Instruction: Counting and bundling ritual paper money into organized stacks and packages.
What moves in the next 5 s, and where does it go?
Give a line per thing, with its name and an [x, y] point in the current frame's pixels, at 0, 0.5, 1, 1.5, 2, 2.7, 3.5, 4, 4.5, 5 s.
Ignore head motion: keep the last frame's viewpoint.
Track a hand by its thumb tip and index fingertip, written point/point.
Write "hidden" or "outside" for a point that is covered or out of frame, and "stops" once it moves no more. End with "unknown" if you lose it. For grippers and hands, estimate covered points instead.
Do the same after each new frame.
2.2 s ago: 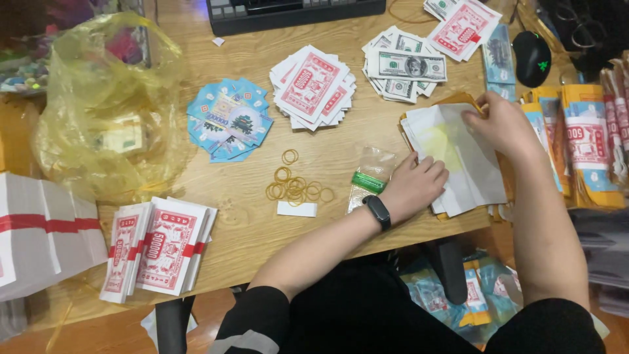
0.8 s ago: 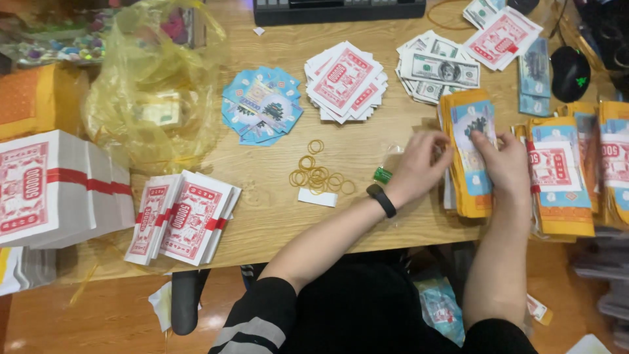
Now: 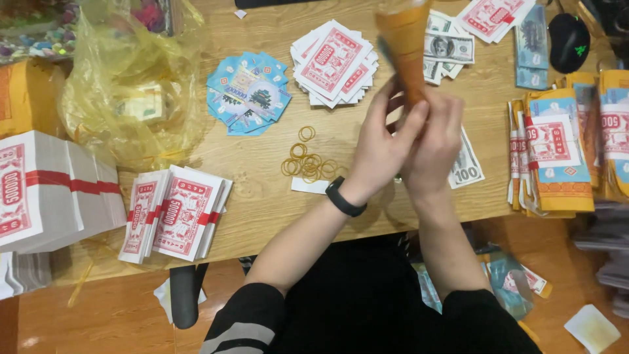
orange folded joss paper packet: [408, 64] [322, 120] [330, 148] [353, 175] [310, 173] [274, 164] [285, 148] [283, 153] [284, 152] [297, 146]
imitation hundred-dollar notes: [464, 159] [446, 143] [452, 134] [357, 175] [306, 171] [272, 163] [281, 157] [286, 161] [287, 156] [296, 158]
red and white 500000 note: hidden hidden hidden hidden hidden [318, 55] [340, 126] [302, 175] [293, 157] [301, 153]
left hand: [430, 106]/[403, 74] [309, 119]/[293, 103] [314, 131]/[310, 120] [341, 154]/[352, 145] [295, 160]/[303, 147] [258, 154]/[258, 150] [268, 146]/[266, 131] [278, 150]/[270, 129] [255, 146]/[260, 124] [282, 153]/[276, 134]
right hand: [412, 105]/[422, 88] [442, 146]/[468, 141] [438, 141]/[446, 137] [363, 178]/[349, 179] [335, 185]/[299, 171] [331, 74]/[319, 56] [337, 145]/[331, 126] [294, 181]/[295, 135] [281, 204]/[279, 129] [299, 137]/[297, 124]

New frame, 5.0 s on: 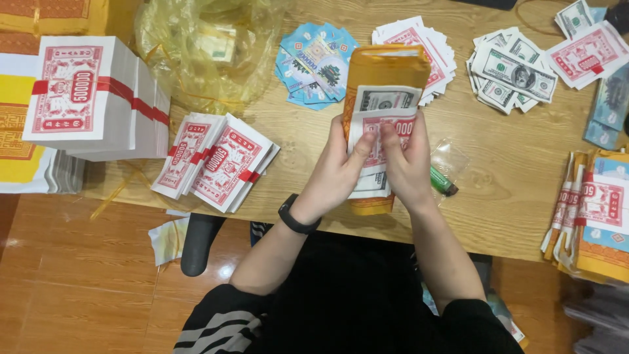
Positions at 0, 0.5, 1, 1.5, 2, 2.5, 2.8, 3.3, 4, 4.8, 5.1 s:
orange folded joss paper packet: [383, 130] [274, 102] [339, 139] [398, 177] [389, 165] [383, 186] [381, 174] [396, 154] [388, 122] [440, 127] [453, 114]
imitation hundred-dollar notes: [380, 141] [278, 118] [333, 158] [388, 197] [386, 188] [377, 204] [376, 189] [389, 173] [402, 160] [418, 145] [441, 130]
red and white 500000 note: [385, 138] [290, 113] [341, 162] [392, 198] [394, 191] [386, 208] [386, 191] [394, 172] [405, 159] [418, 144] [438, 131]
yellow rubber band: hidden [377, 140] hidden hidden hidden hidden hidden hidden hidden [404, 132] [427, 122]
left hand: [372, 132]/[363, 111] [266, 108]/[265, 89] [328, 146]/[333, 132] [402, 182]/[384, 182] [394, 173]/[387, 169] [379, 188]/[377, 183] [376, 174]/[372, 173] [387, 162]/[384, 152] [416, 150]/[410, 147] [383, 121]/[384, 116] [401, 140]/[401, 88]
right hand: [390, 121]/[389, 107] [377, 139]/[373, 129] [377, 139]/[384, 129] [395, 198]/[392, 148] [403, 173]/[400, 154] [424, 185]/[401, 157] [426, 183]/[439, 135] [402, 173]/[472, 102] [408, 145]/[458, 100] [439, 131]/[516, 89] [464, 109]/[509, 67]

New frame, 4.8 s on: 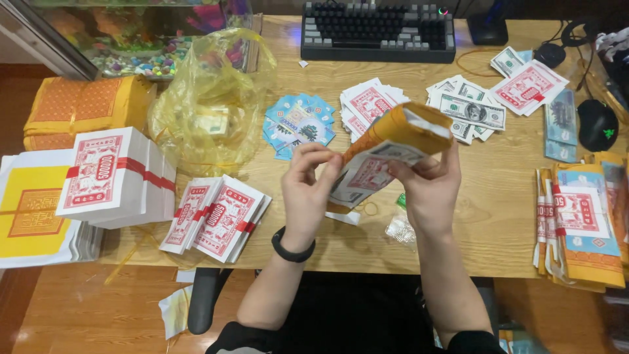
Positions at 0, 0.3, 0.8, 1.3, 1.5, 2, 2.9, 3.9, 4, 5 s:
orange folded joss paper packet: [385, 157] [391, 146] [375, 143] [521, 167] outside outside hidden hidden hidden hidden
imitation hundred-dollar notes: [371, 174] [385, 160] [374, 147] [527, 163] outside hidden hidden hidden hidden hidden
red and white 500000 note: [371, 173] [383, 161] [376, 148] [533, 162] outside hidden hidden hidden hidden hidden
yellow rubber band: [359, 165] [373, 155] [361, 150] hidden hidden hidden hidden hidden hidden hidden
small clear plastic bag with green lighter: [403, 213] [403, 213] [403, 213] [403, 213] [403, 213] [403, 213] [398, 197] [371, 194] [364, 196] [386, 191]
small pile of red-banded note bundles: [215, 218] [215, 218] [215, 218] [215, 218] [215, 218] [215, 218] [204, 209] stops
tied bundle of white and yellow joss paper: [35, 209] [35, 209] [35, 209] [35, 209] [35, 209] [35, 209] [35, 209] [35, 209] [35, 209] [30, 198]
left hand: [337, 158]/[337, 155] [354, 171]/[346, 132] [343, 162]/[335, 141] [375, 186]/[383, 165] [340, 177]/[348, 163] [329, 182]/[338, 170] [240, 207]/[246, 189] [172, 183]/[150, 163] [10, 173]/[3, 164] outside
right hand: [390, 162]/[440, 121] [398, 141]/[426, 106] [389, 150]/[372, 159] [549, 164]/[515, 136] outside [623, 179]/outside [393, 198]/[390, 180] [331, 197]/[321, 173] [338, 191]/[326, 170] [359, 198]/[352, 182]

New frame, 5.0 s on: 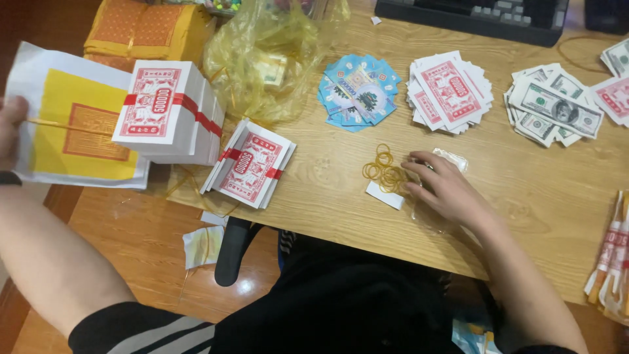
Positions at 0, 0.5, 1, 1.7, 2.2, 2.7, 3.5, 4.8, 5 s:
tied bundle of white and yellow joss paper: [84, 120] [152, 59] [409, 190] [416, 198] stops
yellow cover sheet with red seal: [85, 123] [153, 66] [411, 193] [419, 201] [419, 201] [419, 201] [419, 201] [418, 205] [417, 210]
left hand: [31, 98]/[22, 100] [138, 79]/[121, 77] [363, 162]/[357, 161] [374, 197]/[371, 167] [386, 214]/[391, 187] [408, 252]/[413, 227] [405, 255]/[413, 242] [397, 216]/[402, 206] [399, 204]/[394, 201]
right hand: [407, 186]/[402, 167] [422, 192]/[414, 168] outside outside outside [467, 302]/[453, 286] [429, 264]/[420, 242] [431, 249]/[433, 246] [434, 252]/[436, 250]

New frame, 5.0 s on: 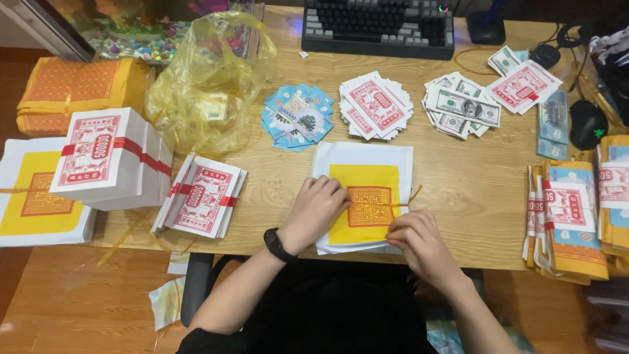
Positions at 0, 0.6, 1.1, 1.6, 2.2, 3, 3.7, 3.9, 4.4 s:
yellow cover sheet with red seal: [364, 203] [354, 230] [478, 304] outside hidden hidden hidden hidden hidden
left hand: [349, 202]/[345, 200] [348, 184]/[343, 184] [348, 197]/[345, 190] [376, 244]/[379, 220] [397, 229]/[392, 221] [378, 236]/[384, 190] [353, 215]/[359, 197] stops
right hand: [386, 239]/[388, 237] [383, 270]/[378, 270] [499, 264]/[492, 271] [540, 333]/[532, 340] [420, 237]/[415, 234] [390, 209]/[387, 205] [402, 230]/[392, 222] [460, 274]/[437, 284] outside

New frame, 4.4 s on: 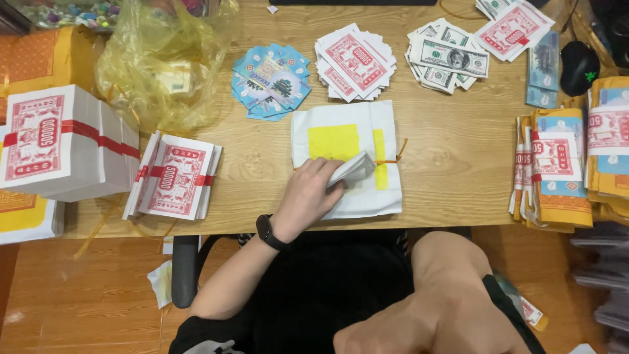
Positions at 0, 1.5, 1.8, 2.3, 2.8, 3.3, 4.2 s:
sheaf of white sheets with yellow squares: [335, 155] [338, 160] [335, 155] [336, 158] [337, 161] [351, 201] [341, 116]
left hand: [341, 186]/[344, 166] [351, 220]/[354, 181] [335, 188]/[342, 170] [334, 189]/[343, 172] [320, 196]/[334, 178] [324, 203]/[334, 185] [357, 162]/[351, 108]
right hand: outside [403, 192]/[380, 179] [401, 157]/[372, 163] [375, 182]/[369, 155] [375, 186]/[362, 162] [375, 196]/[367, 190] [359, 140]/[364, 110]

